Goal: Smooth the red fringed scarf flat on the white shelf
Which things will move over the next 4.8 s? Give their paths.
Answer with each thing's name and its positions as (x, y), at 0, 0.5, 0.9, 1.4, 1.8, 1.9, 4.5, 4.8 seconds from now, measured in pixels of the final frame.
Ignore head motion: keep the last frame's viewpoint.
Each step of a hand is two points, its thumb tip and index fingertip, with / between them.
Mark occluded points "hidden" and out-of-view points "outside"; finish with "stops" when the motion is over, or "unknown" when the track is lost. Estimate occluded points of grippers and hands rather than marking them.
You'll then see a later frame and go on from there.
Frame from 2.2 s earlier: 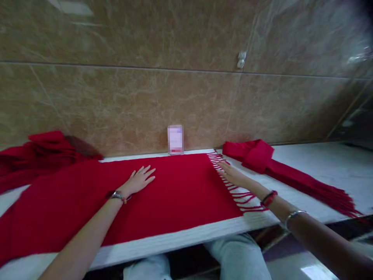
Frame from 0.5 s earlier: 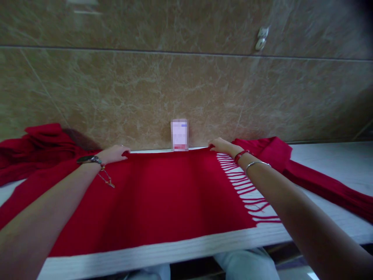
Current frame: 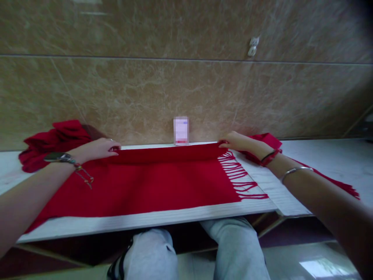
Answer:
red fringed scarf: (140, 180) (139, 187) (146, 184) (150, 164) (151, 163) (151, 163) (151, 166) (150, 167)
left hand: (117, 153)/(119, 152) (110, 197)/(116, 194) (139, 196)/(147, 181) (148, 171)/(152, 162) (141, 168)/(149, 164) (139, 168)/(149, 163) unknown
right hand: (220, 146)/(218, 147) (236, 190)/(231, 193) (229, 189)/(216, 183) (217, 165)/(207, 162) (217, 162)/(209, 159) (218, 162)/(209, 158) (222, 166)/(218, 168) (221, 166)/(218, 167)

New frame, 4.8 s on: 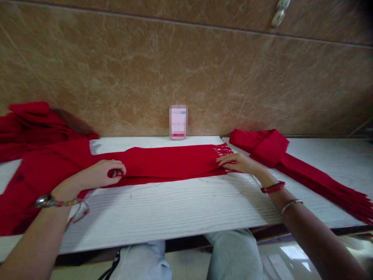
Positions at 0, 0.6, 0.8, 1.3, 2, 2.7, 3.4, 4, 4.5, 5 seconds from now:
right hand: (223, 166)/(219, 167) (225, 163)/(220, 165) (226, 163)/(221, 166) (229, 168)/(222, 172) (227, 167)/(222, 172) (224, 171)/(220, 173) (204, 165)/(196, 158) (209, 159)/(206, 152) (208, 157)/(200, 153) (212, 150)/(209, 152)

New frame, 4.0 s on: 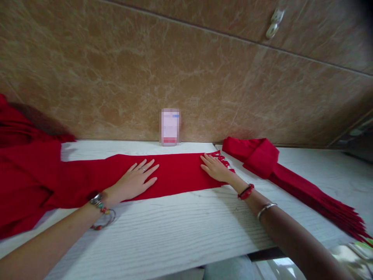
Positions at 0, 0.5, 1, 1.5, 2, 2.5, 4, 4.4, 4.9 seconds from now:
left hand: (156, 179)/(158, 166) (132, 178)/(138, 167) (182, 169)/(186, 162) (179, 173)/(186, 164) stops
right hand: (202, 168)/(199, 161) (201, 167)/(193, 162) (205, 159)/(202, 161) (208, 166)/(211, 169) (200, 166)/(199, 168) (206, 162)/(204, 162) (208, 161)/(212, 166) (202, 166)/(204, 169) (204, 169)/(208, 174)

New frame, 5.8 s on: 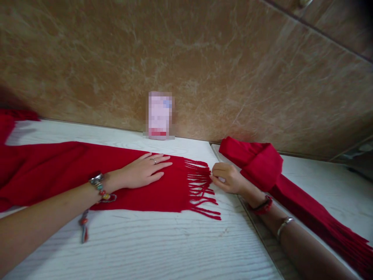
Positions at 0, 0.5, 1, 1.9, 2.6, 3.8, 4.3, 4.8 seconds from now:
red fringed scarf: (90, 166) (90, 166) (89, 165) (89, 165) (91, 166) (80, 170) (74, 172) (82, 168)
left hand: (163, 173)/(172, 164) (162, 173)/(171, 164) (163, 172)/(171, 164) (163, 172)/(171, 163) (163, 172)/(171, 164) (164, 175)/(172, 170) (166, 184)/(177, 170) (168, 182)/(172, 166)
right hand: (210, 178)/(213, 184) (206, 183)/(212, 190) (206, 182)/(210, 188) (197, 208)/(198, 214) (201, 205)/(211, 213) (200, 185)/(191, 177) (185, 184)/(183, 166) (176, 179)/(174, 164)

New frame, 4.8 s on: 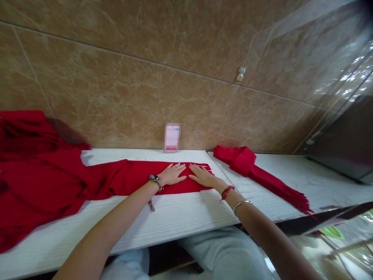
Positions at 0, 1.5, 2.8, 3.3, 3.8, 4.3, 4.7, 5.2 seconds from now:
red fringed scarf: (131, 176) (145, 175) stops
left hand: (187, 177)/(187, 169) (178, 188)/(186, 187) (190, 186)/(191, 184) (189, 185)/(188, 186) (188, 188)/(191, 189) (187, 183)/(185, 183) (193, 189)/(195, 178) (196, 190)/(197, 177)
right hand: (191, 176)/(187, 168) (203, 181)/(201, 184) (203, 182)/(200, 182) (199, 187)/(197, 182) (205, 186)/(201, 188) (207, 190)/(200, 190) (209, 190)/(204, 193) (210, 179)/(204, 171)

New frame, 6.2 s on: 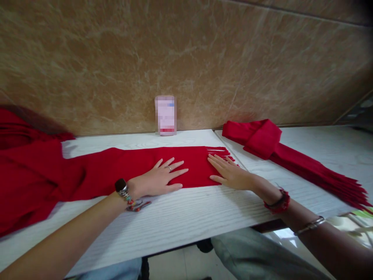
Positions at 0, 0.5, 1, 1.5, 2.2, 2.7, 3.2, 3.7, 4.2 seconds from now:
left hand: (181, 186)/(188, 171) (172, 172)/(177, 161) (135, 165)/(141, 157) (160, 179)/(165, 167) (159, 196)/(169, 184) (166, 179)/(169, 165) (167, 183)/(171, 167) (171, 181)/(189, 180) (184, 180)/(190, 180)
right hand: (210, 177)/(206, 159) (216, 177)/(210, 159) (217, 177)/(210, 160) (217, 177)/(211, 160) (218, 177)/(211, 160) (219, 177)/(213, 160) (218, 175)/(211, 158) (227, 183)/(212, 179) (227, 177)/(218, 177)

